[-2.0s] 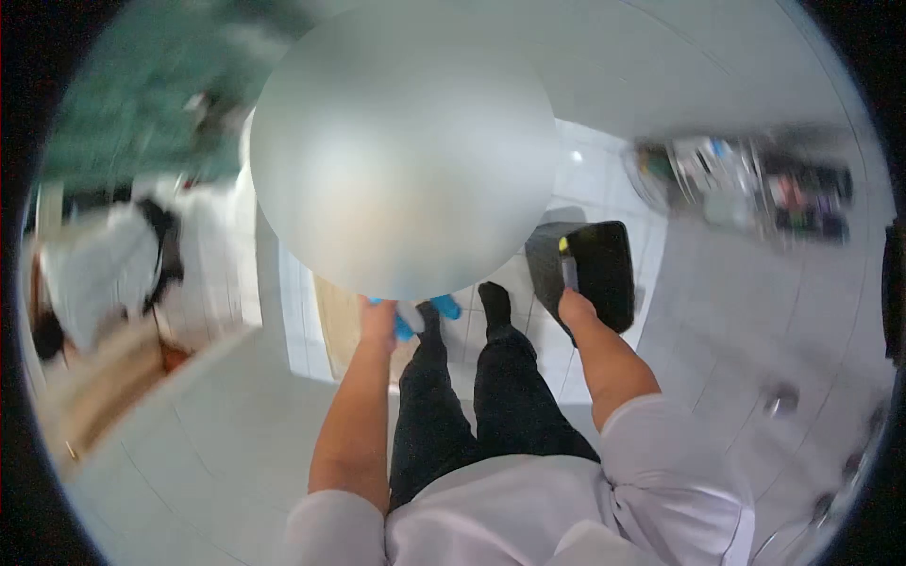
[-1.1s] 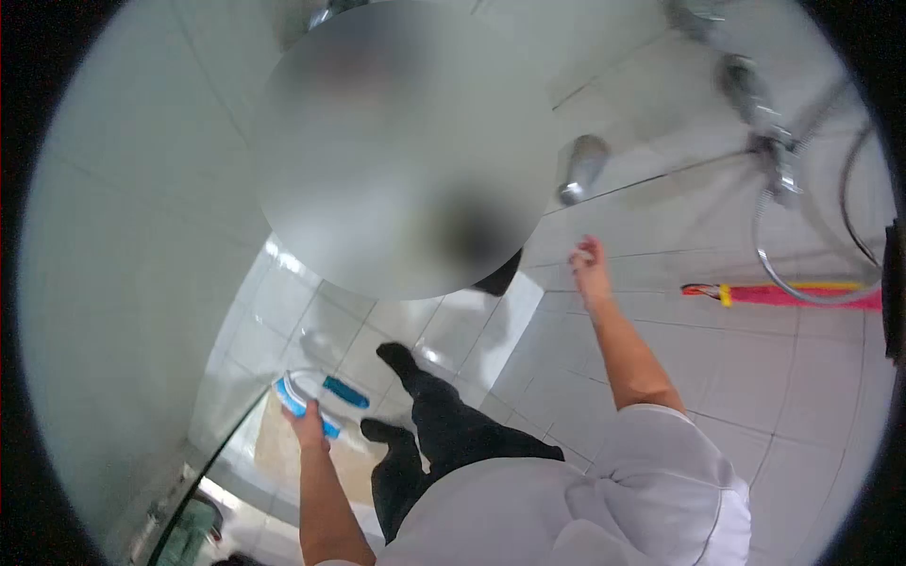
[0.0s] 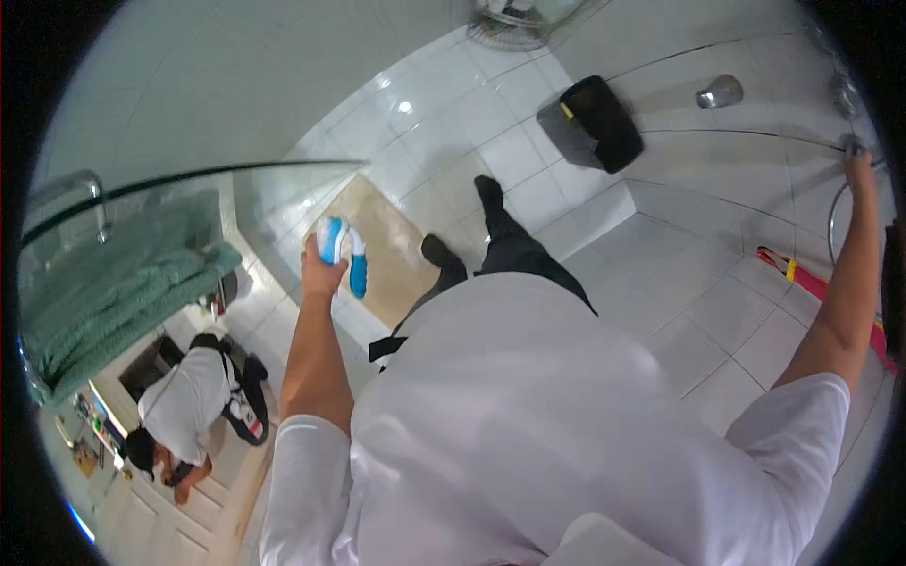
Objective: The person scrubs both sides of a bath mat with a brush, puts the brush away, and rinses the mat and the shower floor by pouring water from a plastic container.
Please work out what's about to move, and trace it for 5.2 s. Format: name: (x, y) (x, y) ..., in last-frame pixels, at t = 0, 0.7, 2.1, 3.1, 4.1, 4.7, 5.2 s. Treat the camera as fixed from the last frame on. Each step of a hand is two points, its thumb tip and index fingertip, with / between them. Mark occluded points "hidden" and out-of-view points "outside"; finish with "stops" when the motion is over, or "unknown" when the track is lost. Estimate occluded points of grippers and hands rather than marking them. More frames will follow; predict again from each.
blue and white scrub brush: (338, 246) (328, 281) (317, 305) (381, 287) (381, 178) (381, 225) (357, 286)
chrome faucet knob: (854, 147) (848, 145) (827, 136) hidden hidden hidden hidden
left hand: (342, 259)/(311, 231) (333, 294)/(303, 272) (320, 300)/(301, 315) (381, 288)/(388, 297) (410, 272)/(418, 275) (407, 276)/(415, 276) (360, 299)/(346, 310)
right hand: (848, 150)/(858, 145) (848, 146)/(848, 142) (536, 117)/(523, 96) (401, 287)/(378, 278) (400, 187)/(379, 189) (394, 230)/(372, 230) (371, 278)/(360, 291)

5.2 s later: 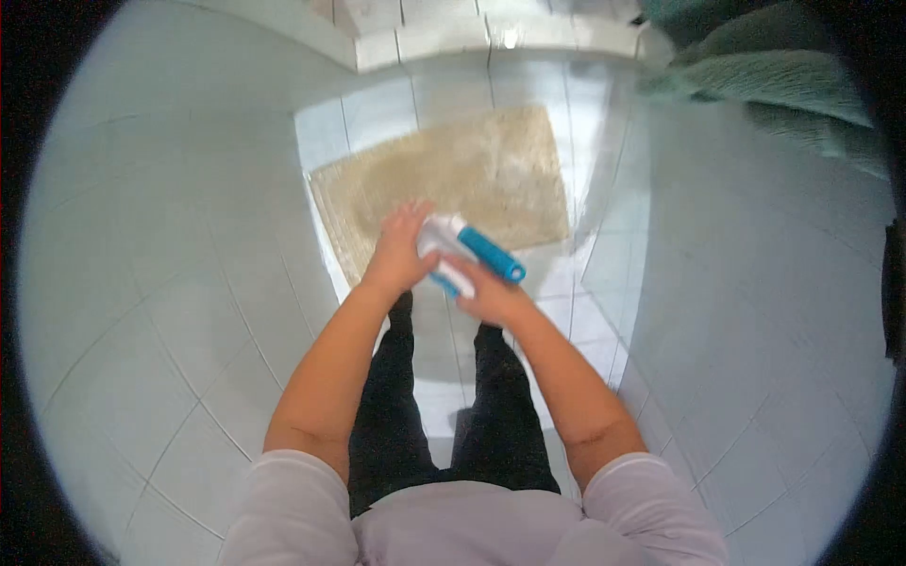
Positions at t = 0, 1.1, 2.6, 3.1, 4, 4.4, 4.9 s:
blue and white scrub brush: (459, 256) (392, 178) (535, 424) (512, 409) (513, 406) (539, 399) (576, 414)
clear plastic pitcher: hidden hidden hidden hidden hidden (509, 494) (553, 469)
left hand: (432, 243)/(426, 201) (371, 185)/(377, 155) (516, 436)/(541, 417) (501, 417)/(512, 405) (498, 413)/(521, 402) (540, 410)/(541, 383) (581, 420)/(571, 414)
right hand: (460, 295)/(447, 251) (461, 300)/(479, 266) (434, 503)/(437, 499) (475, 456)/(473, 452) (481, 444)/(481, 441) (498, 495)/(503, 495) (569, 462)/(564, 460)

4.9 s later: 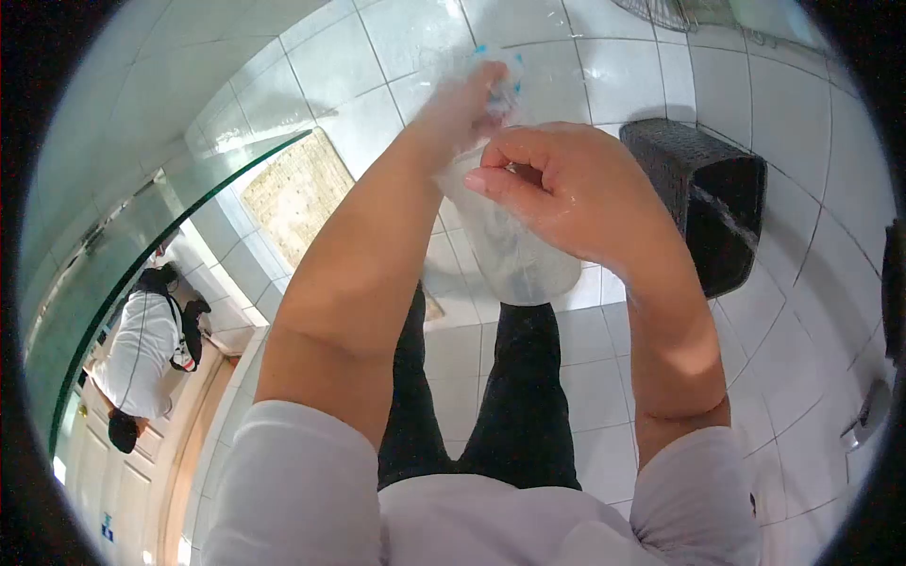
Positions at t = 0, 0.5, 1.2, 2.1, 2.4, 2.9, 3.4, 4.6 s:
blue and white scrub brush: (493, 82) (512, 76) (521, 106) (558, 106) (577, 70) (570, 36) (563, 34) (436, 96)
clear plastic pitcher: (512, 238) (678, 222) hidden (727, 225) (609, 211) (618, 161) (741, 219) (720, 229)
left hand: (500, 68)/(508, 86) (529, 82)/(493, 81) (527, 121)/(496, 118) (556, 90)/(551, 105) (584, 75)/(576, 75) (563, 33)/(571, 56) (550, 2)/(552, 19) (455, 102)/(391, 112)
right hand: (491, 178)/(514, 173) (719, 231)/(722, 218) (669, 201)/(673, 196) (726, 269)/(733, 261) (613, 205)/(638, 203) (637, 96)/(658, 133) (774, 228)/(770, 225) (709, 254)/(713, 252)

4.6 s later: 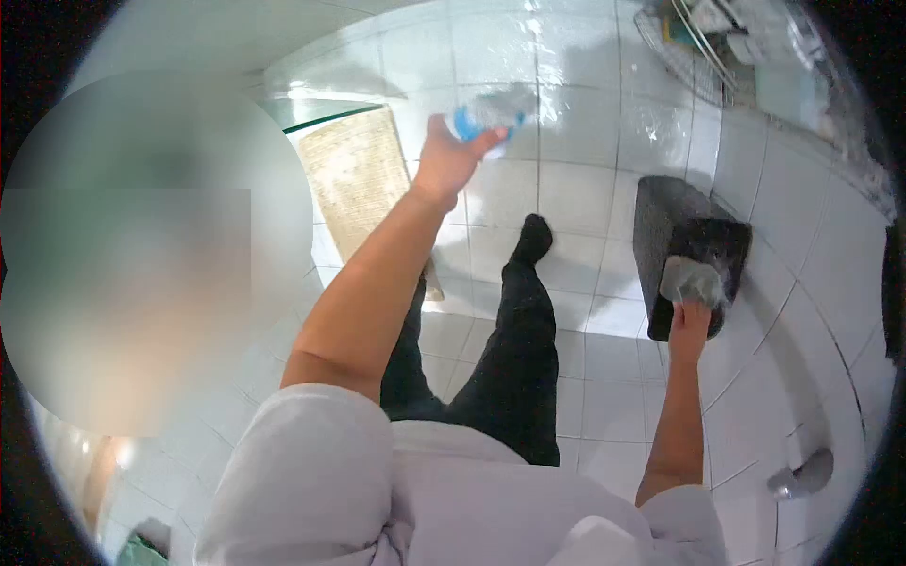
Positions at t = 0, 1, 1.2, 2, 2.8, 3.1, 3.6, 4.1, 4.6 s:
blue and white scrub brush: (490, 117) (227, 269) (239, 284) (248, 308) (230, 240) (177, 190) (177, 147) (190, 139) (195, 138)
clear plastic pitcher: (692, 282) (281, 245) (238, 218) (201, 172) (208, 190) (211, 184) (216, 171) stops
left hand: (501, 126)/(456, 119) (221, 285)/(220, 279) (232, 291)/(234, 291) (244, 304)/(246, 315) (224, 241)/(228, 246) (172, 200)/(179, 204) (175, 153)/(174, 161) (186, 146)/(188, 153) (193, 151)/(198, 149)
right hand: (678, 300)/(682, 299) (294, 268)/(292, 266) (246, 235)/(244, 232) (204, 177)/(202, 173) (206, 196)/(204, 193) (209, 190)/(207, 188) (211, 179)/(209, 175) (214, 186)/(213, 184) (215, 187)/(215, 184)

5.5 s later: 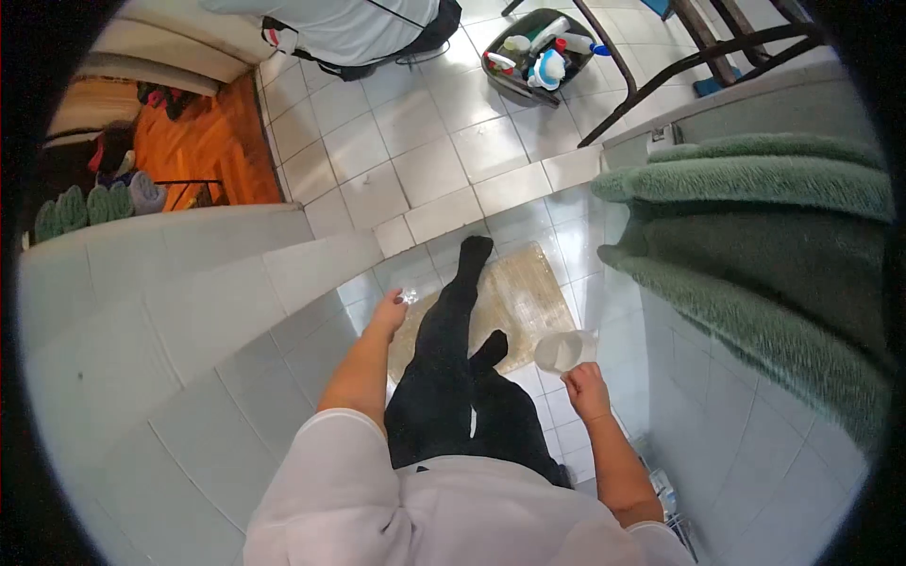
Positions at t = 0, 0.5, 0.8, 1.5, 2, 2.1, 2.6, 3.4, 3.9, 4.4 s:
blue and white scrub brush: (548, 69) (548, 69) (548, 69) (545, 64) (544, 65) (523, 78) (454, 180) (446, 236) (439, 240) (441, 242)
clear plastic pitcher: (566, 352) (481, 336) (413, 297) (438, 294) (441, 283) (443, 281) (440, 296) (417, 321) (416, 317) (423, 311)
left hand: (406, 301)/(401, 286) (470, 358)/(465, 332) (412, 304)/(405, 287) (428, 298)/(420, 294) (437, 291)/(424, 285) (438, 289)/(426, 283) (436, 306)/(426, 295) (413, 331)/(400, 320) (409, 329)/(398, 317) (417, 318)/(405, 308)
right hand: (566, 375)/(570, 375) (490, 367)/(488, 365) (432, 304)/(426, 291) (531, 63)/(558, 61) (550, 74)/(559, 56) (535, 91)/(535, 67) (471, 164)/(476, 172) (456, 219)/(463, 205) stops

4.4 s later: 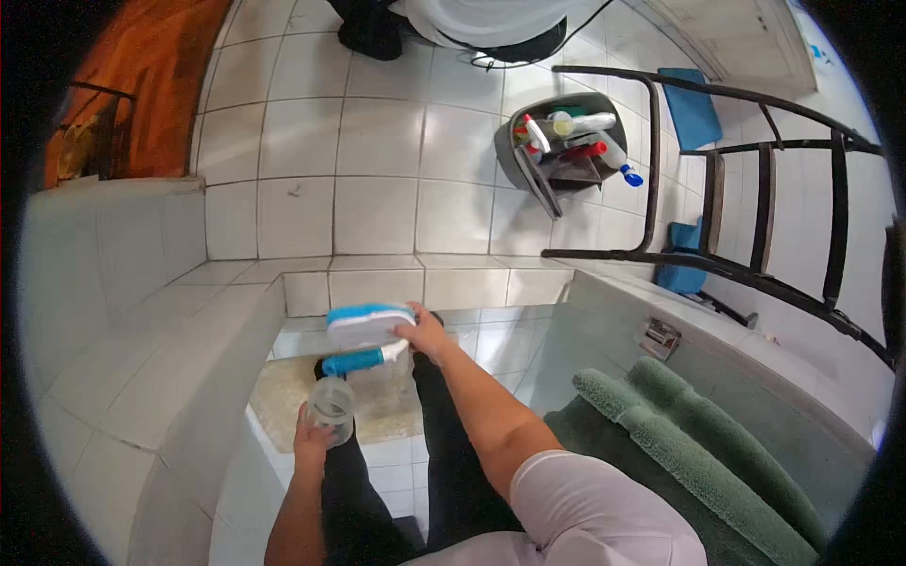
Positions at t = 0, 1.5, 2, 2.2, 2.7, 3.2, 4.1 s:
blue and white scrub brush: (368, 333) (480, 269) (393, 313) (397, 311) (416, 311) (545, 232) (542, 113)
clear plastic pitcher: (330, 410) (322, 405) (322, 409) (325, 406) (331, 402) (334, 395) (354, 374)
left hand: (323, 421)/(306, 397) (313, 420)/(298, 394) (316, 425)/(301, 398) (318, 422)/(300, 398) (325, 416)/(307, 391) (333, 409)/(311, 384) (352, 390)/(329, 366)
right hand: (395, 326)/(409, 304) (501, 268)/(526, 229) (412, 304)/(432, 292) (417, 301)/(434, 287) (432, 304)/(451, 288) (563, 247)/(589, 233) (533, 128)/(566, 116)

